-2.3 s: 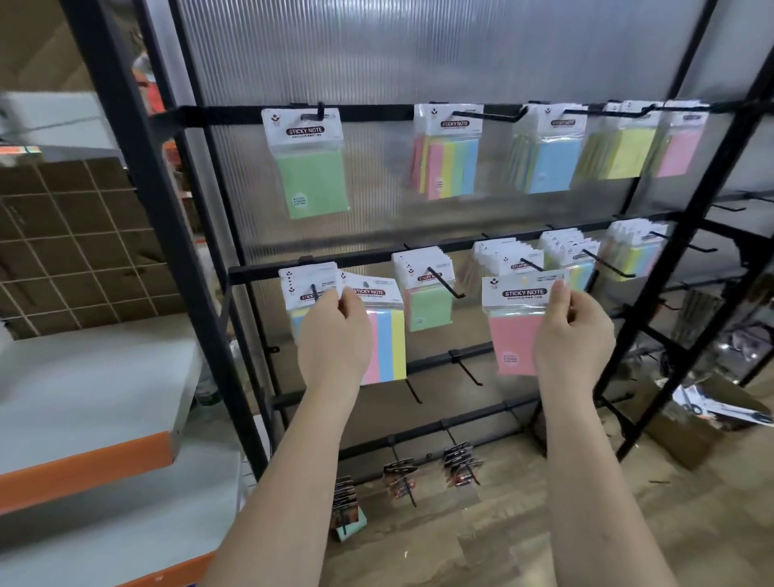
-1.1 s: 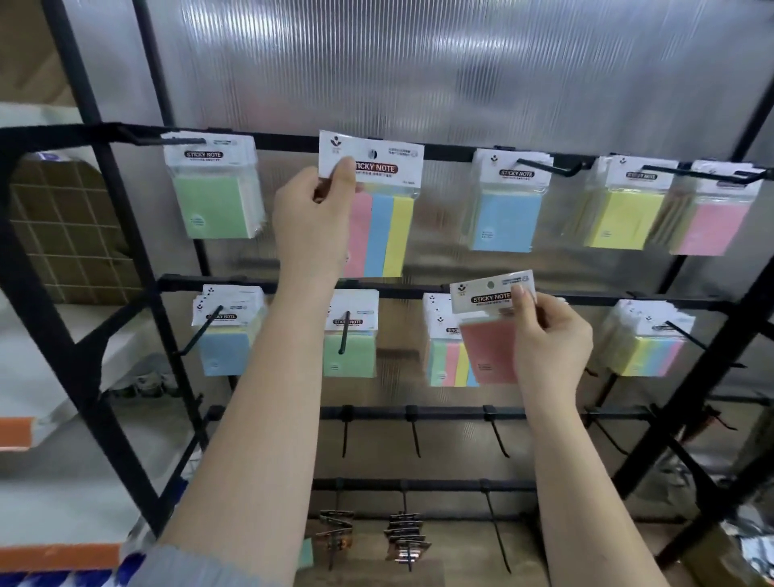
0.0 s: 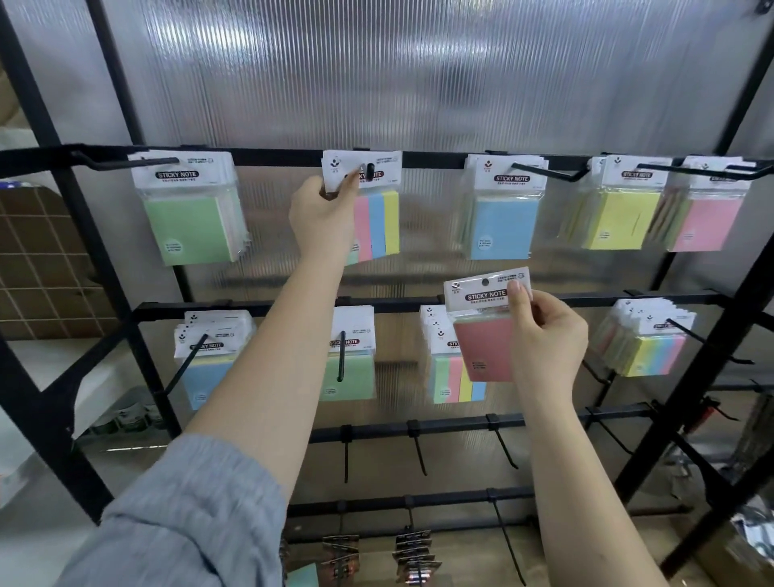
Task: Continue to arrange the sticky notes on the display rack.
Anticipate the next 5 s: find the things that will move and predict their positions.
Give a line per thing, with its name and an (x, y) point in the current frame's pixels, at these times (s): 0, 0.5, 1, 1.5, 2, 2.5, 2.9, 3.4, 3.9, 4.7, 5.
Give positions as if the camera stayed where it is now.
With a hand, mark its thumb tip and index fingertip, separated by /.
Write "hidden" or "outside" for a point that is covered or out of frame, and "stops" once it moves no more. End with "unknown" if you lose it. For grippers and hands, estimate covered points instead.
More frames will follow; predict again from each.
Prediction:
pink sticky note pack: (490, 326) (494, 326) (513, 341) (591, 362) (753, 367) outside outside outside (717, 208) stops
left hand: (357, 167)/(341, 200) (350, 177)/(323, 185) (331, 269)/(333, 269) (408, 299)/(412, 306) (534, 319)/(536, 324) (614, 326)/(609, 329) (621, 296)/(616, 297) (615, 284)/(610, 284) (596, 275)/(593, 277) (582, 303)/(584, 305) (576, 318)/(571, 320)
right hand: (519, 277)/(513, 323) (526, 279)/(522, 329) (548, 291)/(537, 336) (645, 318)/(626, 372) outside outside outside outside (742, 169)/(740, 180) (716, 295)/(698, 292) (695, 340)/(703, 340)

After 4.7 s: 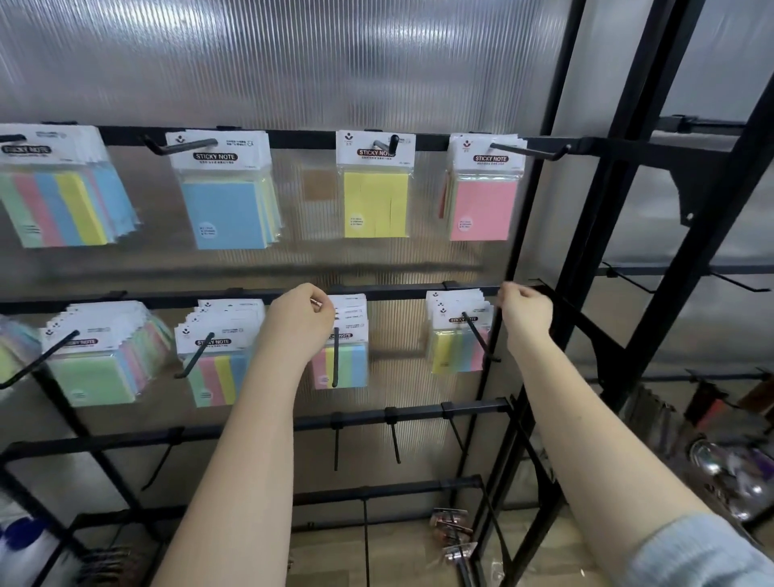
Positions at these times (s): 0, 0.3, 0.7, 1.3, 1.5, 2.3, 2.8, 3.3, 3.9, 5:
yellow-green-blue-pink striped sticky note pack: (461, 336) (461, 336) (458, 347) (479, 376) (488, 386) (522, 413) (522, 441) (438, 404) (119, 372) outside
pink-yellow-green-blue striped sticky note pack: (341, 352) (341, 352) (341, 352) (343, 353) (342, 356) (342, 389) (322, 419) (232, 397) outside outside
left hand: (323, 297)/(329, 300) (311, 314)/(317, 317) (304, 327)/(308, 327) (315, 339)/(323, 344) (308, 356)/(320, 364) (309, 365)/(325, 376) (287, 386)/(294, 386) (171, 366)/(195, 363) outside outside
right hand: (509, 287)/(500, 284) (494, 335)/(488, 336) (479, 335)/(476, 337) (501, 356)/(500, 368) (511, 355)/(521, 373) (549, 359)/(553, 390) (549, 376)/(545, 407) (463, 351)/(458, 379) (116, 319)/(113, 354) outside

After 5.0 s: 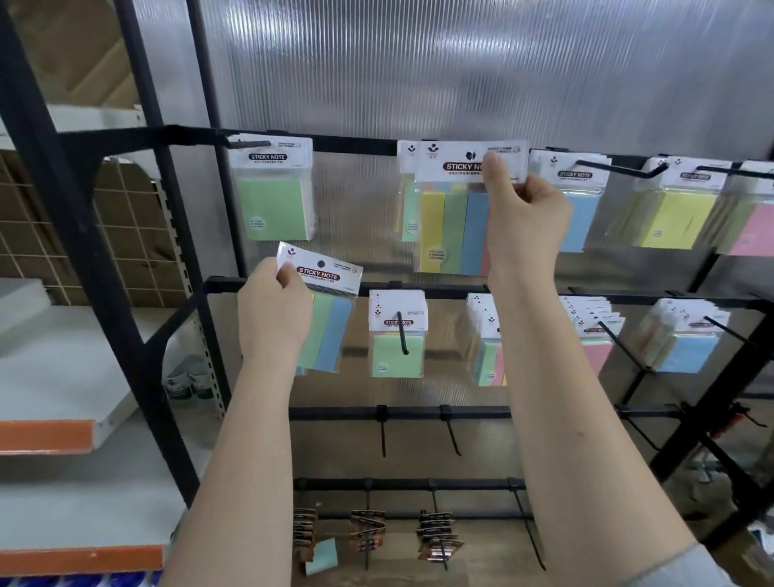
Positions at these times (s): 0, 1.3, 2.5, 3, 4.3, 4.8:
yellow-green-blue-pink striped sticky note pack: (466, 208) (435, 195) hidden hidden hidden hidden
pink-yellow-green-blue striped sticky note pack: (316, 309) (357, 272) (448, 214) (439, 198) stops
left hand: (279, 261)/(289, 290) (331, 219)/(328, 252) (436, 162)/(435, 195) (432, 156)/(414, 182) (244, 312)/(252, 320) (236, 309)/(240, 312)
right hand: (489, 154)/(505, 203) (490, 202)/(480, 213) (514, 338)/(521, 316) (506, 335)/(520, 308) (426, 323)/(439, 317) (419, 325)/(428, 336)

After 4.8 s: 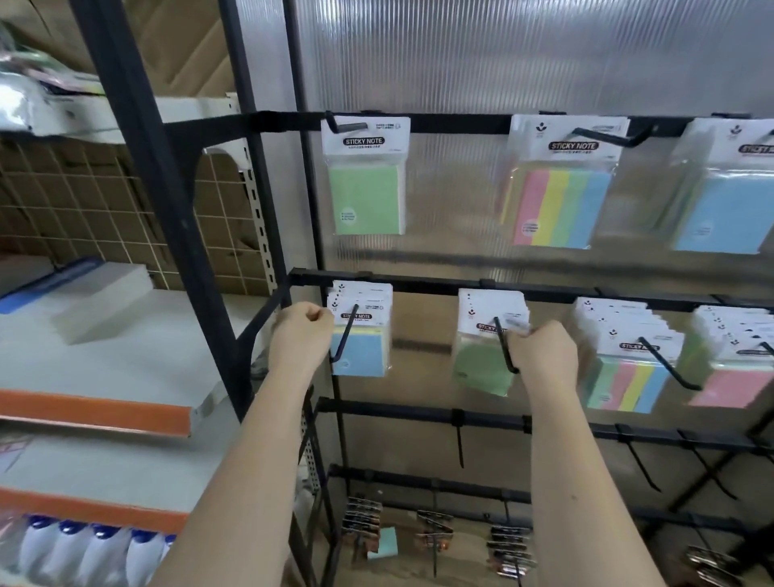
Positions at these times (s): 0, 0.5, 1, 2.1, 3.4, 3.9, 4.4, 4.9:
green sticky note pack: (490, 347) (495, 372) (511, 420) (506, 444) (334, 166) (350, 192) (357, 177) (361, 178)
blue sticky note pack: (358, 335) (358, 335) (353, 340) (319, 409) (218, 357) (218, 350) (215, 337) (210, 336)
left hand: (322, 307)/(324, 309) (323, 310)/(325, 310) (331, 324)/(340, 324) (308, 348)/(321, 365) (188, 305)/(222, 330) (187, 299)/(222, 324) (190, 285)/(224, 306) (193, 282)/(221, 305)
right hand: (518, 333)/(527, 345) (532, 339)/(512, 365) (560, 369)/(553, 408) (569, 389)/(548, 442) (351, 80)/(351, 121) (372, 113)/(367, 164) (382, 138)/(384, 151) (421, 170)/(423, 163)

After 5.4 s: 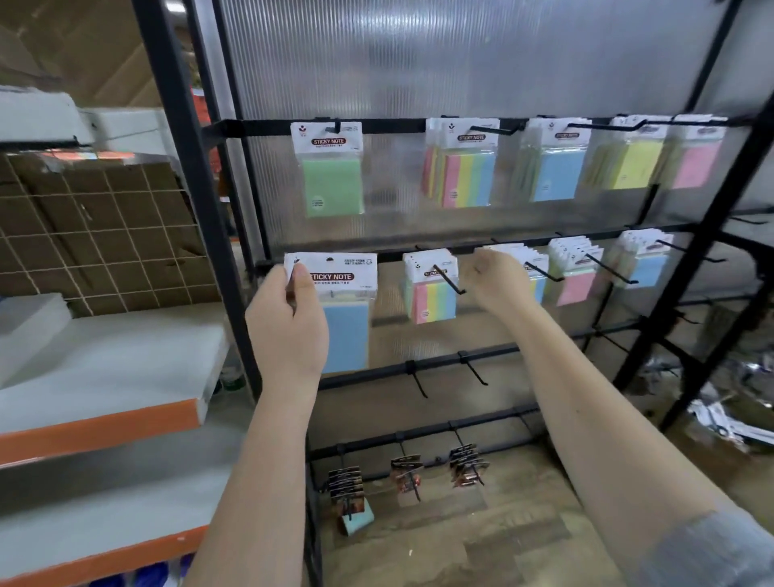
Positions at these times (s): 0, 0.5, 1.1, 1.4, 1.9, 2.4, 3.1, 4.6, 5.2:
blue sticky note pack: (334, 312) (504, 291) (685, 249) (679, 198) (625, 163) (608, 167) (571, 160) stops
pink sticky note pack: (578, 275) (578, 275) (578, 275) (578, 275) (578, 275) (578, 275) (580, 274) (625, 307) (651, 296)
green-pink-yellow-blue striped sticky note pack: (532, 276) (532, 276) (532, 276) (532, 276) (532, 276) (532, 276) (532, 276) (530, 283) (541, 292)
left hand: (293, 262)/(304, 297) (480, 236)/(481, 282) (678, 194)/(669, 235) (685, 146)/(663, 192) (633, 117)/(607, 155) (605, 125)/(599, 154) (560, 133)/(552, 145) (513, 281)/(510, 282) (522, 283)/(531, 287)
right hand: (473, 267)/(467, 266) (611, 300)/(610, 280) (725, 289)/(703, 275) (664, 276)/(666, 273) (626, 264)/(623, 243) (618, 258)/(613, 239) (607, 254)/(598, 250) (642, 273)/(662, 281) (663, 253)/(685, 268)

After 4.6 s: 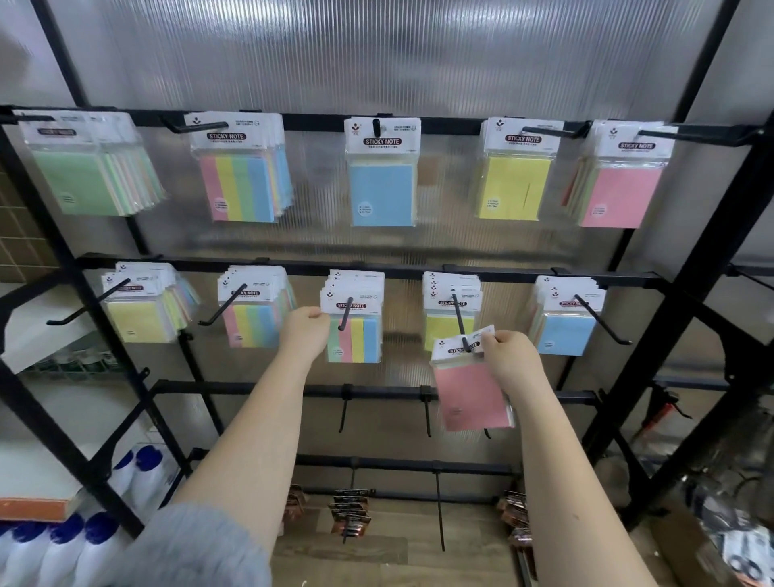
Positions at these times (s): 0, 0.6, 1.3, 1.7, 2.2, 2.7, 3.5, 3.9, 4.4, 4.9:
pink sticky note pack: (472, 379) (490, 372) (493, 340) (511, 327) (631, 329) (767, 228) (698, 195) (637, 180) (627, 177) (638, 176)
green-pink-yellow-blue striped sticky note pack: (354, 323) (359, 336) (324, 355) (330, 324) (433, 309) (508, 320) (506, 285) (515, 260) (514, 255) (510, 284)
left hand: (323, 317)/(333, 318) (337, 322)/(346, 328) (313, 305)/(323, 321) (315, 275)/(307, 296) (430, 257)/(423, 279) (493, 275)/(503, 298) (498, 236)/(507, 263) (509, 207)/(520, 237) (512, 202)/(522, 230) (498, 237)/(504, 265)
right hand: (491, 337)/(497, 355) (503, 315)/(511, 344) (521, 282)/(525, 316) (548, 268)/(539, 310) (694, 274)/(653, 309) outside (728, 133)/(723, 165) (668, 125)/(667, 147) (668, 145)/(670, 138) (664, 208)/(664, 193)

